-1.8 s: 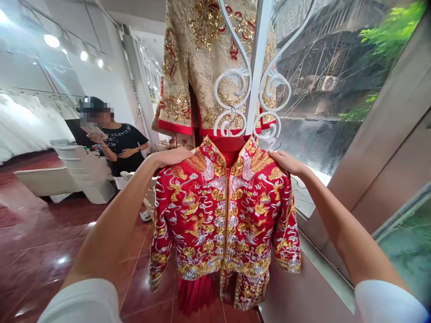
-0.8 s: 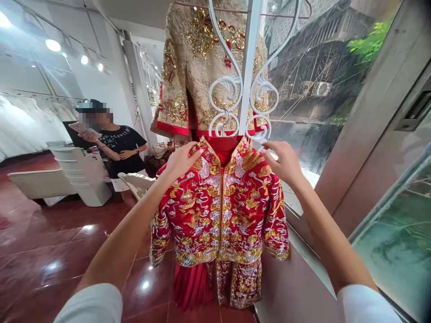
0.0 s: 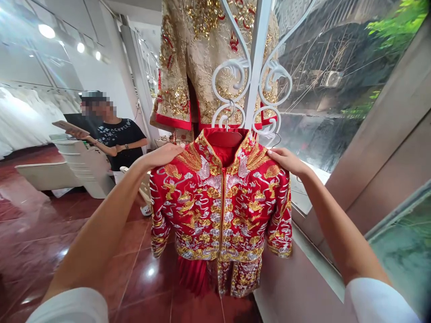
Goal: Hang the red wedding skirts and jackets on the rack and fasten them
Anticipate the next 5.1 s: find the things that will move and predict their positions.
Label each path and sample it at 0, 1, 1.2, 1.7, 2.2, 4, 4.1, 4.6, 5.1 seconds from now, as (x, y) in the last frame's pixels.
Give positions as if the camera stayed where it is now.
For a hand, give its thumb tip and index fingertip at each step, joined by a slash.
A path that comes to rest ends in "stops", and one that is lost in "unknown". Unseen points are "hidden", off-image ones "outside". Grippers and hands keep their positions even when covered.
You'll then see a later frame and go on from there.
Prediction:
red and gold embroidered jacket on its hanger: (223, 197) (222, 200) (220, 201) (227, 202) (233, 254) (228, 269) stops
white wire hanger: (289, 177) (289, 177) (289, 177) (289, 177) (289, 177) (247, 156) (234, 144) (221, 152) hidden
left hand: (186, 147)/(184, 161) (170, 175)/(165, 168) (169, 167)/(169, 159) (180, 165)/(179, 160) (199, 225)/(200, 226) (190, 166)/(193, 164) (179, 150)/(181, 147) unknown
right hand: (266, 153)/(262, 160) (277, 176)/(278, 169) (276, 165)/(273, 165) (281, 170)/(283, 170) (273, 234)/(268, 226) (302, 138)/(302, 151) (289, 128)/(289, 140) (274, 171)/(279, 162) unknown

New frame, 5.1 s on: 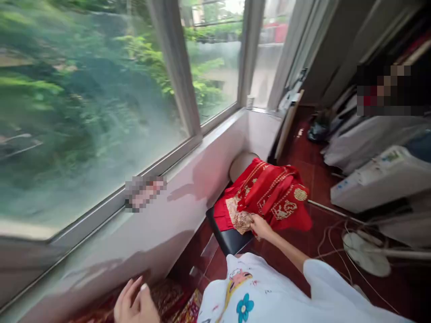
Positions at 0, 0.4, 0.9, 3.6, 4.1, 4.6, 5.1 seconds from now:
red pleated skirt with gold motifs: hidden (273, 185) (275, 186) outside hidden hidden hidden
left hand: (142, 285)/(137, 269) (255, 174)/(255, 176) (298, 157)/(294, 159) unknown

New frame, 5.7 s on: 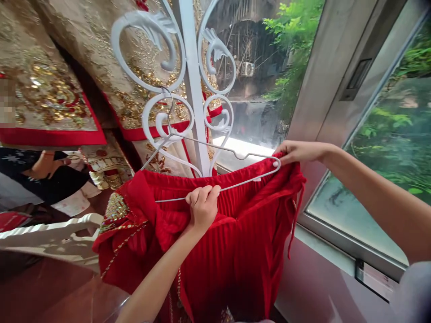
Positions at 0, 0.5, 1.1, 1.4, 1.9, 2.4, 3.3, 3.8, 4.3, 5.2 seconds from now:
white wire hanger: (192, 169) (183, 168) (182, 167) stops
red pleated skirt with gold motifs: (209, 242) (197, 242) (199, 249) (185, 250) (193, 248) (190, 236) (184, 254) (200, 240) (204, 237) (197, 234)
left hand: (215, 190)/(219, 187) (213, 187)/(217, 181) (121, 199)/(121, 213) outside/(18, 163) (111, 189)/(113, 174) (71, 291)/(48, 273) (105, 170)/(114, 167) (83, 236)/(101, 221) (207, 265)/(204, 250) (182, 291)/(186, 289)
right hand: (274, 168)/(271, 174) (233, 141)/(233, 145) (200, 143)/(192, 139) (197, 146)/(189, 140) (214, 161)/(199, 145) (222, 207)/(218, 191) (162, 206)/(165, 206) (207, 247)/(196, 245) (206, 253)/(207, 259) unknown

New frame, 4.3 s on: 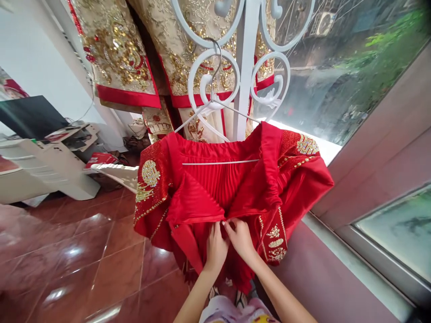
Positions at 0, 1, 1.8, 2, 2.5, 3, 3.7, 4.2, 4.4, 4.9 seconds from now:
red pleated skirt with gold motifs: (226, 208) (220, 203) (222, 210) (222, 215) (226, 213) (226, 211) (226, 200) stops
left hand: (223, 231)/(223, 219) (201, 241)/(204, 240) (213, 160)/(195, 182) (219, 163)/(200, 182) (224, 167)/(217, 179) (213, 181)/(220, 190) (225, 220)/(226, 216) (230, 228)/(228, 217) (240, 220)/(241, 212) (231, 218)/(234, 224)

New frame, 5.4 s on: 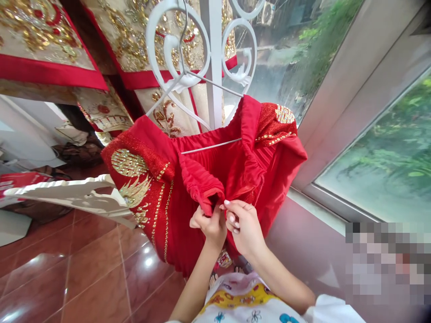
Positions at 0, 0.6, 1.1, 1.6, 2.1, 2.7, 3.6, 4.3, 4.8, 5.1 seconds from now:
red pleated skirt with gold motifs: (205, 188) (207, 190) (209, 189) (214, 191) (216, 191) (217, 191) (220, 194) (217, 190) (218, 194) (216, 204)
left hand: (220, 208)/(218, 205) (222, 198)/(221, 199) (212, 202)/(215, 206) (220, 183)/(219, 187) (217, 182)/(216, 189) (232, 235)/(235, 252) (210, 199)/(202, 200) (69, 277)/(99, 253) (224, 202)/(230, 210) (141, 180)/(133, 197)
right hand: (226, 201)/(227, 212) (222, 189)/(225, 207) (217, 193)/(220, 215) (229, 189)/(230, 196) (227, 212)/(236, 221) (225, 216)/(219, 216) (219, 218)/(227, 227) (224, 217)/(228, 224) (220, 216)/(226, 222) (267, 166)/(261, 168)

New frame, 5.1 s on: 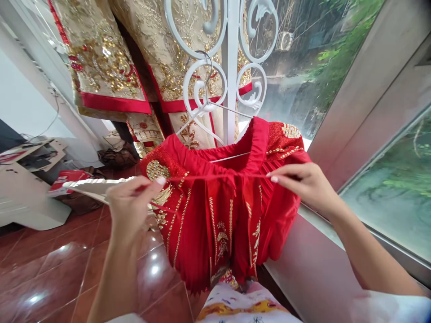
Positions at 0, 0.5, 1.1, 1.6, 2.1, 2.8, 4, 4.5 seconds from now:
red pleated skirt with gold motifs: (222, 206) (225, 209) (223, 205) (228, 206) (226, 214) (228, 212) (226, 208) (224, 209)
left hand: (166, 180)/(158, 193) (224, 179)/(217, 173) (229, 174)/(221, 171) (197, 160)/(186, 163) (194, 149)/(197, 148) (224, 166)/(225, 167) (217, 164)/(208, 159) (217, 162)/(219, 160)
right hand: (270, 178)/(265, 179) (234, 173)/(241, 168) (237, 170)/(237, 174) (243, 158)/(245, 166) (237, 173)/(227, 173) (228, 161)/(223, 168) (249, 162)/(261, 174) (310, 170)/(307, 158)

